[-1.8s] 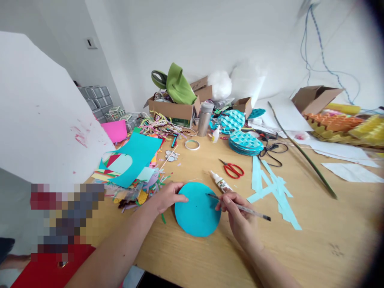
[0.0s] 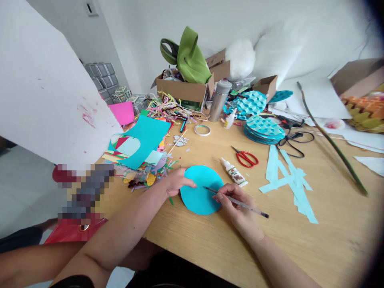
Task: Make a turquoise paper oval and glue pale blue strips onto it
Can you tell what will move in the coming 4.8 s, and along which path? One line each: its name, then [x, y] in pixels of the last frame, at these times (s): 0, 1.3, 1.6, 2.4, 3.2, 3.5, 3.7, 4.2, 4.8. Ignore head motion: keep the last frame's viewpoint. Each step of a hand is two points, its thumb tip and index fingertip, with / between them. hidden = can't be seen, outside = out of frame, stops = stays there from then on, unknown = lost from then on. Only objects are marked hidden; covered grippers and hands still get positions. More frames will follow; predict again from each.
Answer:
turquoise paper-covered cardboard oval: [202, 190] [202, 191] [202, 189] [202, 189] [202, 189] [202, 190] [202, 187] [202, 169] [207, 182]
grey ballpoint pen: [236, 202] [235, 200] [234, 198] [232, 199] [232, 198] [232, 198] [246, 200] [235, 205] [263, 201]
left hand: [202, 189]/[205, 176] [201, 187]/[204, 175] [200, 187]/[204, 174] [201, 187]/[205, 175] [200, 187]/[204, 174] [200, 188]/[205, 174] [199, 183]/[203, 171] [196, 168]/[197, 156] [202, 177]/[204, 171]
right hand: [218, 193]/[219, 197] [216, 190]/[218, 197] [215, 191]/[217, 197] [214, 191]/[216, 197] [214, 191]/[216, 196] [214, 191]/[216, 197] [227, 187]/[227, 189] [218, 185]/[224, 183] [247, 184]/[245, 171]

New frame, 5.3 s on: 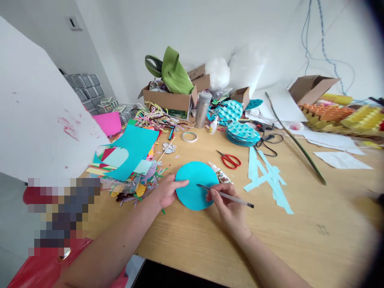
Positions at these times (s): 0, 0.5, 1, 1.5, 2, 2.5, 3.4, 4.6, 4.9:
turquoise paper-covered cardboard oval: [197, 186] [196, 186] [197, 187] [189, 179] [190, 180] [194, 181] [195, 200] stops
grey ballpoint pen: [226, 196] [224, 195] [224, 195] [240, 198] [237, 196] [229, 188] [242, 186] [246, 181] [246, 181]
left hand: [193, 181]/[195, 178] [193, 182]/[195, 178] [193, 182]/[196, 179] [183, 174]/[185, 168] [184, 176]/[186, 167] [188, 181]/[191, 172] [185, 187]/[183, 177] [181, 188]/[192, 192] [181, 191]/[190, 194]
right hand: [211, 190]/[213, 192] [209, 190]/[212, 192] [209, 190]/[211, 192] [227, 188]/[225, 186] [226, 185]/[221, 180] [212, 187]/[218, 180] [227, 182]/[230, 178] [232, 177]/[232, 172] [233, 177]/[233, 173]

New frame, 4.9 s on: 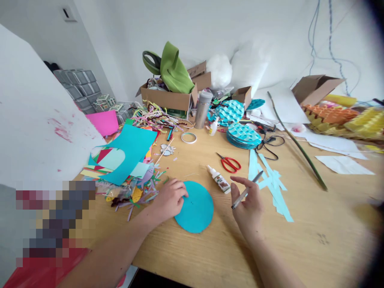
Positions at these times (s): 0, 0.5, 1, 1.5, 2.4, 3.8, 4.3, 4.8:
turquoise paper-covered cardboard oval: [194, 206] [192, 206] [193, 207] [191, 195] [197, 181] [182, 184] [199, 214] [197, 211]
grey ballpoint pen: [247, 190] [245, 186] [217, 198] [221, 193] [246, 204] [218, 198] [249, 198] [227, 203]
left hand: [179, 196]/[189, 200] [171, 183]/[181, 183] [174, 188]/[184, 178] [176, 185]/[179, 174] [177, 178]/[176, 169] [171, 172]/[173, 166] [188, 225]/[206, 222] [188, 234]/[197, 192]
right hand: [233, 185]/[234, 179] [231, 183]/[233, 177] [202, 223]/[202, 191] [205, 205]/[207, 186] [220, 194]/[230, 194] [207, 200]/[209, 192] [235, 188]/[238, 187] [216, 198]/[213, 194]

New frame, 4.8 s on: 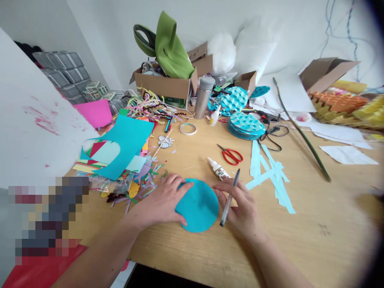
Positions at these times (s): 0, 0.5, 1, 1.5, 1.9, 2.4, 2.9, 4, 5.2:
turquoise paper-covered cardboard oval: [197, 206] [198, 197] [195, 191] stops
grey ballpoint pen: [230, 198] [248, 199] [222, 193] [267, 184] [206, 176] [198, 183] [199, 182] [199, 182] [234, 184]
left hand: [188, 229]/[197, 186] [182, 200]/[193, 175] [177, 191]/[189, 168] [175, 188]/[185, 167] [176, 188]/[185, 166] [175, 188]/[186, 167] [175, 188]/[186, 167] [175, 188]/[186, 168] [178, 189]/[185, 166]
right hand: [218, 193]/[215, 189] [231, 186]/[229, 183] [214, 190]/[211, 187] [244, 176]/[225, 174] [202, 166]/[206, 177] [195, 176]/[198, 183] [195, 177]/[197, 184] [195, 178]/[197, 184] [220, 169]/[221, 176]

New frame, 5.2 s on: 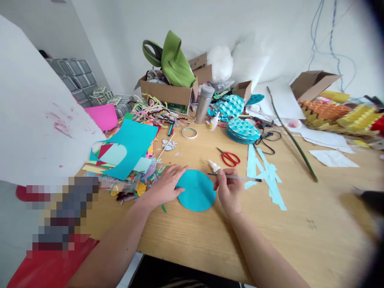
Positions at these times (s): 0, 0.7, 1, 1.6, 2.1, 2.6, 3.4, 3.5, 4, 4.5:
grey ballpoint pen: [235, 177] [210, 180] [210, 180] [210, 180] [235, 164] [193, 149] stops
right hand: [221, 169]/[221, 176] [200, 179]/[202, 185] [199, 178]/[201, 185] [199, 179]/[201, 185] [223, 159]/[220, 157] [215, 154]/[211, 144] [234, 151]/[236, 153] [252, 159]/[253, 163] [280, 178]/[287, 188] [276, 190]/[276, 193]

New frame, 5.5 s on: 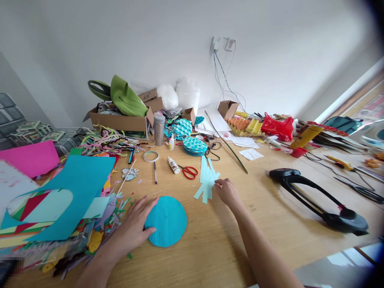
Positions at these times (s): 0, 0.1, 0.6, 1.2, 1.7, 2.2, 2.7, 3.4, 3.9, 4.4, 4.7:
pale blue paper strip with a wavy edge: [211, 184] [211, 184] [208, 184] [209, 187] [215, 189] [216, 188] [216, 187] [218, 188] [221, 192] [136, 202] [131, 210]
straight pale blue paper strip: [205, 193] [205, 193] [213, 195] [215, 196] stops
left hand: [149, 226]/[158, 201] [148, 226]/[159, 200] [149, 226]/[159, 200] [149, 226]/[158, 200] [149, 228]/[158, 200] [149, 228]/[158, 200] [149, 228]/[158, 200] [149, 227]/[159, 200] [151, 229]/[159, 200] [150, 202]/[152, 203] [143, 198]/[145, 195]
right hand: [216, 185]/[214, 183] [218, 182]/[219, 182] [212, 185]/[215, 174] [208, 187]/[214, 173] [218, 191]/[219, 178] [222, 194]/[222, 181] [221, 194]/[221, 181] [227, 198]/[226, 187] [229, 197]/[228, 185] [150, 223]/[144, 213] [151, 178]/[155, 174]

